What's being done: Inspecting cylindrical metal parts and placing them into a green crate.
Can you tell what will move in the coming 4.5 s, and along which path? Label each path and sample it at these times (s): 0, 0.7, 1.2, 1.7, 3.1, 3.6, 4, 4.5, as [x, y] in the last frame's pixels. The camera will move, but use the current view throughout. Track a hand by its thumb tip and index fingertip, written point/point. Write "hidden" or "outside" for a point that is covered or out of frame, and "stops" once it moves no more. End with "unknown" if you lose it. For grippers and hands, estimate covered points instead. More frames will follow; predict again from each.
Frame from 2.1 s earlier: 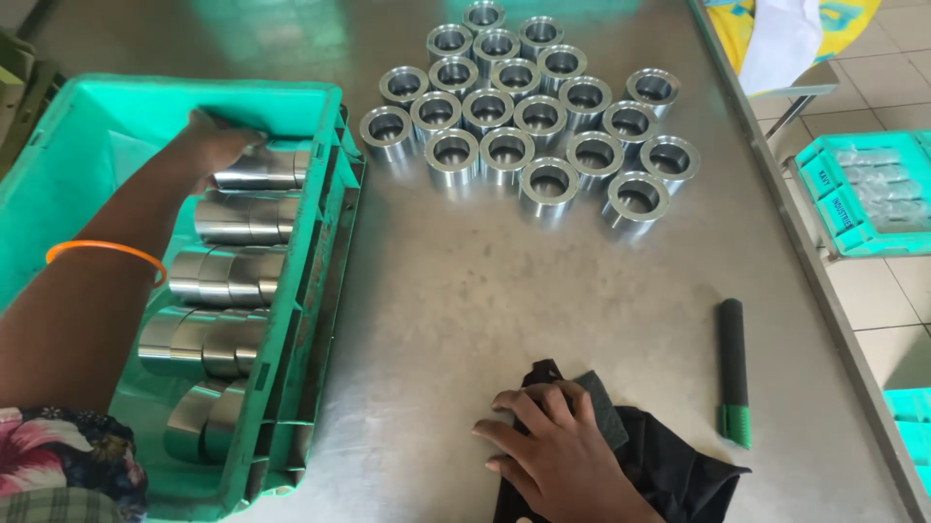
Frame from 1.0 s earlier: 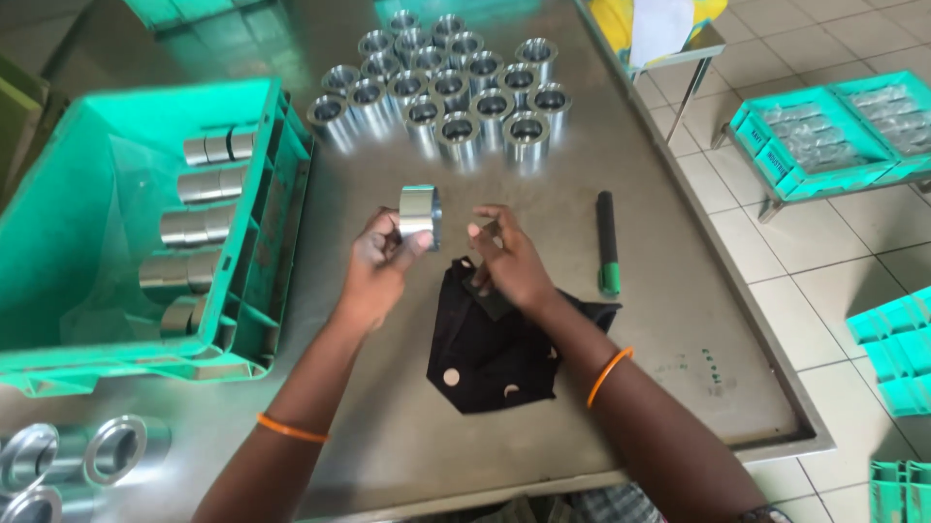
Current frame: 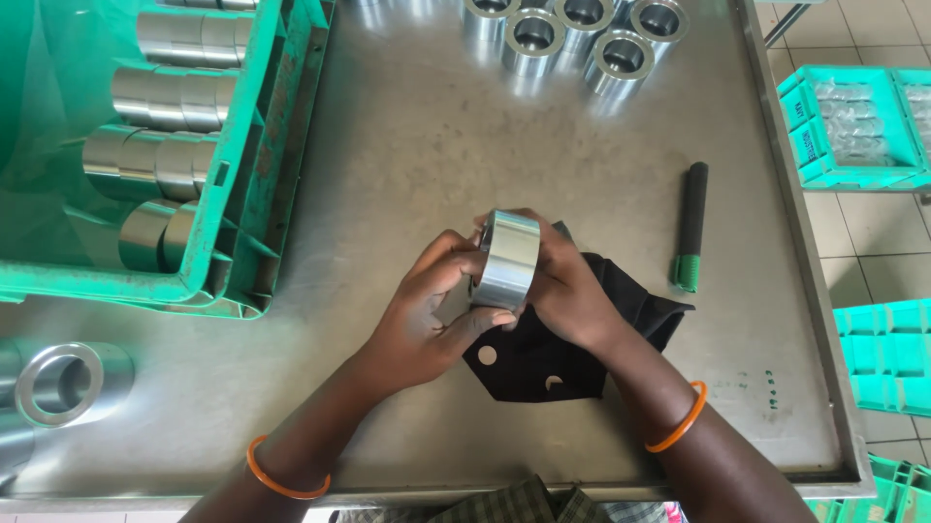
shiny cylindrical metal ring: [506, 260] [497, 262] [450, 236] [440, 268] [362, 214] stops
shiny cylindrical metal ring: [620, 62] [620, 62] [620, 62] [620, 62] [563, 164] [510, 249] [518, 252] [520, 253]
left hand: [508, 318]/[500, 284] [504, 314]/[495, 283] [395, 215]/[447, 222] [388, 222]/[450, 200] [441, 234]/[431, 179] [513, 293]/[514, 266] [519, 308]/[518, 272] [523, 307]/[521, 270]
right hand: [512, 273]/[490, 220] [516, 264]/[486, 213] [475, 264]/[480, 209] [463, 306]/[445, 249] [583, 162]/[583, 150] [508, 242]/[496, 201] [512, 256]/[495, 212] [511, 249]/[507, 195]

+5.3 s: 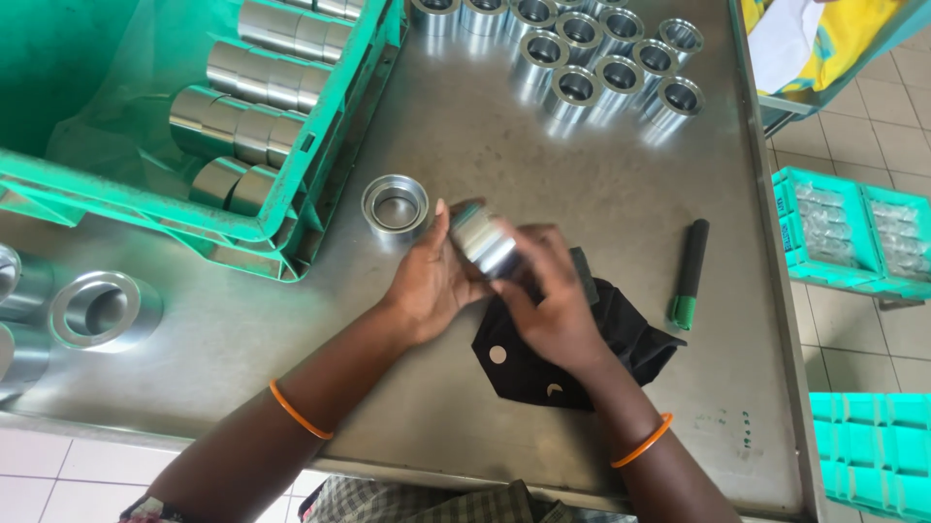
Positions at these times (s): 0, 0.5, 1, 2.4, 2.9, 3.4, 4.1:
shiny cylindrical metal ring: [396, 208] [396, 208] [426, 197] [221, 57] [206, 172] [203, 172] hidden
shiny cylindrical metal ring: [484, 241] [477, 266] [417, 237] [239, 99] [168, 165] [167, 166] hidden
left hand: [435, 203]/[484, 210] [451, 217]/[499, 222] [385, 185]/[436, 157] [295, 106]/[232, 22] [260, 144]/[192, 106] [234, 155]/[222, 137] [459, 72]/outside
right hand: [499, 283]/[503, 223] [473, 291]/[477, 240] [500, 317]/[488, 276] [522, 278]/[516, 256] [517, 280]/[511, 258] [512, 277]/[509, 257] [494, 279]/[494, 264]

